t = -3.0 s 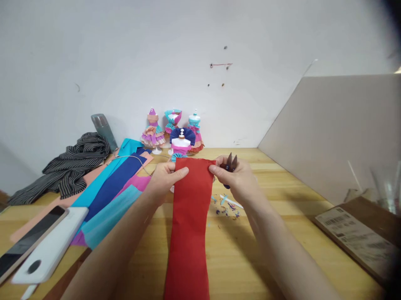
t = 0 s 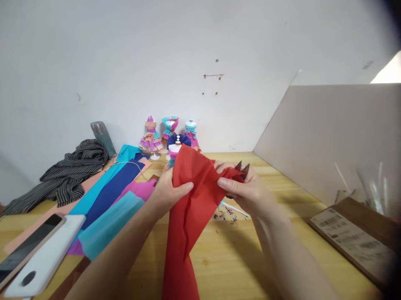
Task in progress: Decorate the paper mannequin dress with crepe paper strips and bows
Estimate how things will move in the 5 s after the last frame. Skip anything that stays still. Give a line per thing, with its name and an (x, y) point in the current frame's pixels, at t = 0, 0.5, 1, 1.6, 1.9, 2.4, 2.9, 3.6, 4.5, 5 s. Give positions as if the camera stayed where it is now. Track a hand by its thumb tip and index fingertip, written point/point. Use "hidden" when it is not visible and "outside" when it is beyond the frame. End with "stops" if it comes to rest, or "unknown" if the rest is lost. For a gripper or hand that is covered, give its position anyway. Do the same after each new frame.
red crepe paper sheet: (187, 215) (187, 218) (192, 220) (193, 218) (186, 216) (166, 221) (169, 218) (172, 216) (138, 241) (154, 231)
blue-handled thread snips: (241, 172) (233, 173) (226, 169) (232, 167) (229, 168) (222, 173) (222, 173) (228, 169) (211, 209) (224, 186)
right hand: (218, 180)/(218, 176) (213, 181)/(215, 183) (207, 173)/(218, 180) (213, 170)/(213, 166) (208, 172)/(214, 175) (200, 177)/(207, 179) (201, 178)/(206, 181) (206, 172)/(212, 177) (196, 218)/(206, 223) (214, 185)/(206, 187)

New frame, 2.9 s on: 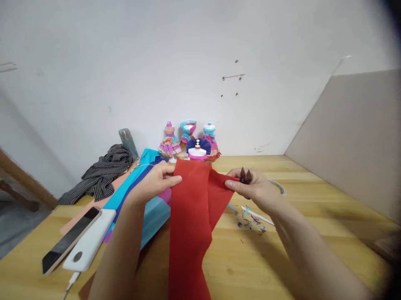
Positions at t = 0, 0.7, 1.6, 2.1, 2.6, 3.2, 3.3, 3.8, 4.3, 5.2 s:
red crepe paper sheet: (191, 218) (194, 217) (162, 237) (176, 230) (176, 231) (177, 232) (176, 231) (177, 236) (190, 240) (199, 227)
blue-handled thread snips: (246, 177) (253, 173) (234, 215) (248, 191) (230, 192) (226, 196) (227, 196) (231, 202) (235, 201) (236, 186)
left hand: (184, 178)/(184, 186) (184, 164)/(179, 174) (193, 181)/(189, 184) (207, 189)/(194, 194) (209, 192)/(191, 192) (206, 194)/(195, 199) (205, 195)/(198, 200) (195, 198)/(191, 202) (210, 194)/(204, 198) (217, 191)/(212, 194)
right hand: (223, 181)/(228, 184) (228, 175)/(235, 181) (219, 223)/(229, 229) (237, 190)/(228, 191) (216, 196)/(222, 198) (212, 201)/(217, 203) (212, 200)/(218, 203) (217, 210)/(222, 214) (221, 212)/(224, 216) (228, 190)/(226, 192)

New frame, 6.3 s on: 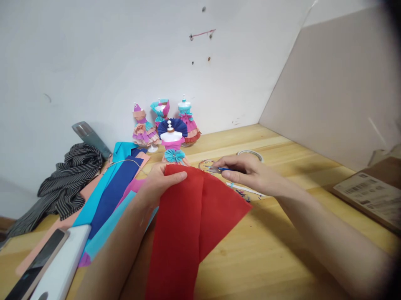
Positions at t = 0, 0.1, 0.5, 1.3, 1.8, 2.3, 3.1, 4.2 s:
blue-handled thread snips: (221, 170) (219, 170) (217, 171) (211, 173) (209, 171) (209, 171) (209, 173) (222, 166)
left hand: (189, 174)/(188, 177) (190, 174)/(189, 176) (190, 173)/(189, 175) (192, 174)/(192, 173) (191, 174)/(191, 174) (192, 175)/(190, 177) (196, 177)/(196, 177) (193, 176)/(192, 179)
right hand: (220, 173)/(211, 174) (219, 174)/(211, 175) (217, 174)/(212, 178) (211, 175)/(205, 178) (207, 175)/(204, 178) (207, 174)/(206, 180) (206, 177)/(204, 180) (218, 174)/(213, 174)

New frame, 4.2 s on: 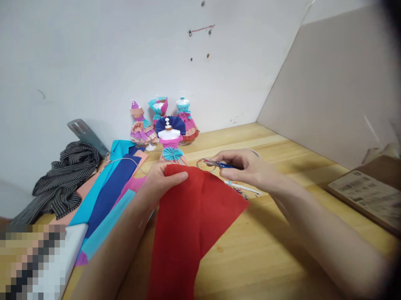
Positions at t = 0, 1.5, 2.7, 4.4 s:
red crepe paper sheet: (184, 225) (181, 222) (187, 227) (192, 250)
blue-handled thread snips: (220, 164) (219, 167) (225, 172) (214, 176)
left hand: (191, 175)/(189, 177) (185, 170)/(181, 176) (194, 186)/(190, 192) (193, 222)/(193, 215)
right hand: (216, 173)/(211, 172) (212, 176)/(215, 178) (222, 176)/(221, 180) (205, 190)/(215, 186)

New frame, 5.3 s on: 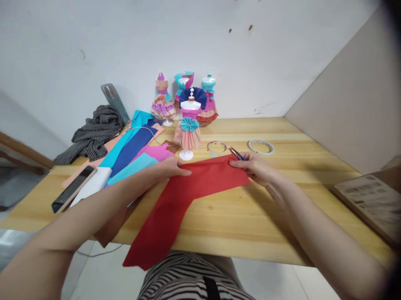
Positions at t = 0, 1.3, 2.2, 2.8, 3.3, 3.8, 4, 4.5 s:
red crepe paper sheet: (179, 196) (170, 180) (184, 181) (165, 177) (184, 184) (170, 189) (161, 187) (164, 177)
blue-handled thread snips: (238, 156) (230, 205) (258, 171) (246, 182) (249, 175) (245, 177) (240, 176) (234, 172)
right hand: (226, 165)/(230, 166) (223, 211)/(217, 188) (242, 173)/(237, 167) (230, 191)/(228, 186) (237, 186)/(233, 180) (235, 189)/(231, 183) (230, 188)/(226, 183) (224, 186)/(221, 182)

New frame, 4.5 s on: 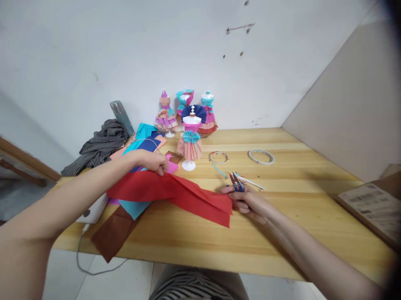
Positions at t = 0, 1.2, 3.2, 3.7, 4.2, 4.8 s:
red crepe paper sheet: (169, 188) (171, 193) (172, 193) (179, 184) (181, 182) (182, 182)
blue-handled thread snips: (237, 183) (235, 183) (251, 190) (244, 182) (245, 180) (261, 173)
left hand: (163, 176)/(159, 177) (165, 183)/(175, 175) (207, 179)/(193, 179) (206, 177)/(193, 173) (202, 164)/(191, 164) (210, 167)/(200, 166)
right hand: (228, 198)/(225, 194) (225, 193)/(224, 188) (243, 187)/(237, 187) (227, 188)/(237, 192) (230, 186)/(235, 186) (240, 177)/(245, 173)

